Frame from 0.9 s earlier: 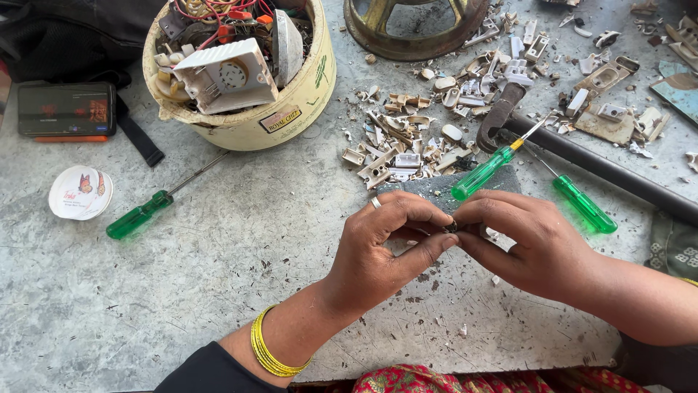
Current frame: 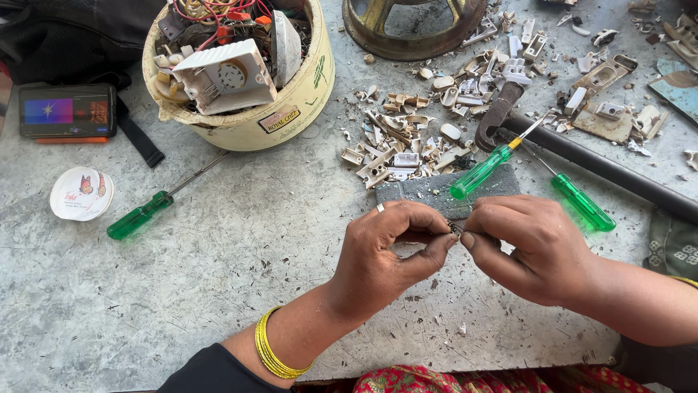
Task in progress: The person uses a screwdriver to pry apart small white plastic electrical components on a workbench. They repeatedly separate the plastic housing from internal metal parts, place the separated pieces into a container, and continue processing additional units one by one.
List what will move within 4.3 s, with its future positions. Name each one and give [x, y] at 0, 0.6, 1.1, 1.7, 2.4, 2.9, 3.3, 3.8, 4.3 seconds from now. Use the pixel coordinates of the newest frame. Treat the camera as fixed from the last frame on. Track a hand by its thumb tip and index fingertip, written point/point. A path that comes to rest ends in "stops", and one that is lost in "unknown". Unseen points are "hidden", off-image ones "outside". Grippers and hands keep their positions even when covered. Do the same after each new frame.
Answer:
small brass electrical contact piece: [455, 229] [453, 223] [448, 219] [451, 218] [458, 207] [462, 212] [456, 211] [447, 215] [448, 210]
left hand: [450, 243]/[443, 232] [438, 236]/[437, 217] [434, 231]/[437, 215] [436, 231]/[435, 222] [433, 226]/[440, 206] [437, 231]/[440, 219] [436, 230]/[439, 216] [433, 228]/[439, 210] [429, 215]/[438, 194]
right hand: [469, 242]/[476, 238] [470, 239]/[475, 232] [461, 232]/[466, 215] [465, 234]/[467, 223] [481, 218]/[473, 217] [483, 220]/[480, 217] [468, 231]/[472, 216] [460, 231]/[460, 219] [461, 221]/[461, 209]

